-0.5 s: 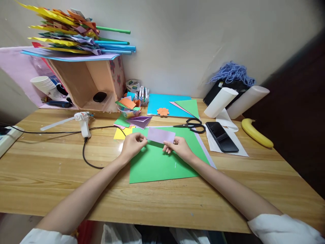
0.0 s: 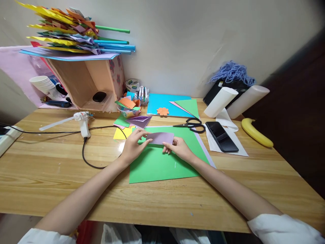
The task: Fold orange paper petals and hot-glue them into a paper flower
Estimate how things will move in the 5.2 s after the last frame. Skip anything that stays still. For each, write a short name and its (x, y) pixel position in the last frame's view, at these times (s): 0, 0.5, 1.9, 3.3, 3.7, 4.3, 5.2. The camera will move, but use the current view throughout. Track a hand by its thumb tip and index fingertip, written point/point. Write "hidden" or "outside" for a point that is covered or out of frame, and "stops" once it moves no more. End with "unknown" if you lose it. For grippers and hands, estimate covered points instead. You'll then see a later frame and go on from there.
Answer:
lilac square paper: (160, 138) (161, 138) (157, 139) (157, 138) (156, 138) (157, 139) (162, 148)
left hand: (151, 140)/(152, 133) (148, 140)/(154, 133) (152, 146)/(147, 149) (155, 154)/(165, 149) (159, 159)/(161, 150) (158, 155)/(152, 155) (154, 143)/(153, 139)
right hand: (162, 143)/(165, 147) (165, 142)/(167, 129) (164, 143)/(169, 144) (166, 143)/(168, 141) (170, 145)/(165, 149) (176, 143)/(172, 149) (168, 137)/(171, 143)

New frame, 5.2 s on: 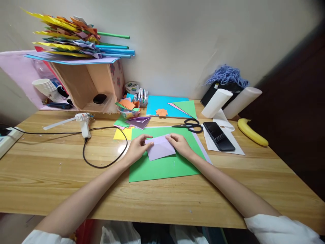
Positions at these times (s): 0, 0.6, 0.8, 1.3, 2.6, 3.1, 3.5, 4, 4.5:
lilac square paper: (160, 147) (159, 144) (160, 140) (158, 145) (159, 141) stops
left hand: (153, 142)/(152, 139) (152, 142)/(152, 138) (157, 148)/(157, 139) (159, 155)/(156, 149) (153, 143)/(150, 136) stops
right hand: (166, 137)/(170, 143) (167, 140)/(167, 140) (169, 144)/(165, 144) (167, 144)/(161, 146) (165, 141)/(173, 144) (167, 139)/(171, 143) (167, 139)/(172, 141) (169, 139)/(169, 137) (169, 139)/(168, 137)

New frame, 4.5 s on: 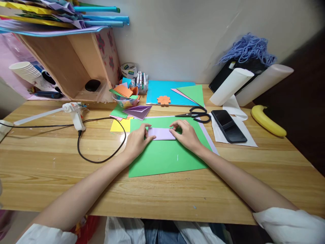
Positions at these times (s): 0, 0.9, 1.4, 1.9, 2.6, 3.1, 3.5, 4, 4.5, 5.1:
left hand: (155, 137)/(151, 127) (155, 136)/(150, 127) (155, 136)/(155, 130) (155, 136)/(155, 131) (152, 138)/(154, 128) (149, 138)/(154, 128) (149, 138)/(154, 129) (147, 138)/(154, 129) (154, 138)/(151, 126) (152, 135)/(152, 133)
right hand: (172, 130)/(171, 128) (174, 130)/(172, 130) (173, 130)/(169, 132) (165, 144)/(157, 142) (174, 143)/(172, 146) (171, 142)/(167, 142) (158, 149)/(152, 142) (176, 130)/(180, 136) (168, 135)/(172, 133) (168, 136)/(169, 135)

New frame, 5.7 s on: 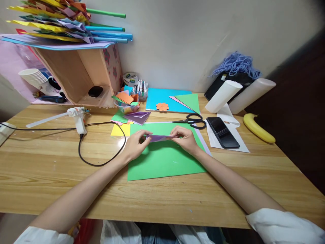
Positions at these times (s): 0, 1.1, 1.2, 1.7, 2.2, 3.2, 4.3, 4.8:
lilac square paper: (160, 138) (165, 140) (165, 139) (160, 136) (159, 136) (159, 147) (157, 150) (157, 151)
left hand: (150, 137)/(152, 136) (154, 146)/(154, 139) (158, 153)/(160, 137) (156, 145)/(154, 145) (153, 140)/(153, 136) (151, 140)/(147, 144) (155, 145)/(154, 143) (155, 146)/(155, 143)
right hand: (168, 138)/(174, 140) (170, 142)/(165, 147) (172, 145)/(165, 147) (167, 147)/(167, 147) (165, 144)/(164, 141) (163, 136)/(166, 138) (164, 145)/(161, 148) (163, 146)/(162, 148)

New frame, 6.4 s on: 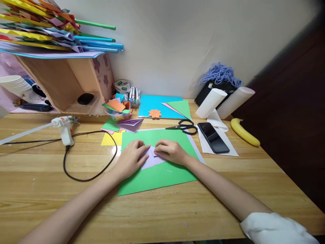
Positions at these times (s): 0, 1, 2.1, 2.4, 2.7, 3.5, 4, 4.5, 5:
left hand: (148, 156)/(150, 147) (145, 157)/(150, 152) (150, 157)/(152, 155) (149, 157)/(153, 153) (150, 160)/(152, 152) (152, 162)/(148, 164) (150, 157)/(146, 155) (150, 156)/(152, 148) (150, 156)/(151, 149)
right hand: (157, 153)/(157, 153) (157, 154)/(154, 156) (155, 154)/(154, 154) (154, 156)/(151, 153) (153, 156)/(151, 153) (153, 155)/(152, 153) (152, 160)/(151, 151) (158, 157)/(155, 156) (160, 158)/(159, 160)

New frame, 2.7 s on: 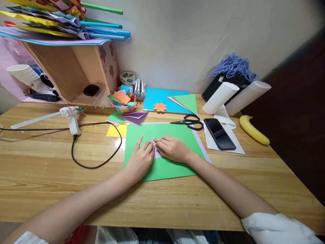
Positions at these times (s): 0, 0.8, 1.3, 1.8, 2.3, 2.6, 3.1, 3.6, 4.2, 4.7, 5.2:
lilac square paper: (156, 150) (156, 149) (156, 149) (156, 150) (156, 150) (157, 151) (157, 150) (158, 149) (155, 143) stops
left hand: (154, 152)/(156, 145) (156, 154)/(151, 156) (154, 149)/(150, 147) (154, 148)/(156, 141) (154, 149)/(155, 142) (154, 149)/(156, 141) (153, 148)/(156, 141) (154, 148)/(153, 145) (151, 148)/(152, 149) (151, 143)/(150, 147) (151, 143)/(147, 146)
right hand: (157, 148)/(155, 146) (158, 147)/(156, 146) (156, 152)/(155, 144) (162, 150)/(159, 149) (164, 151)/(162, 153) unknown

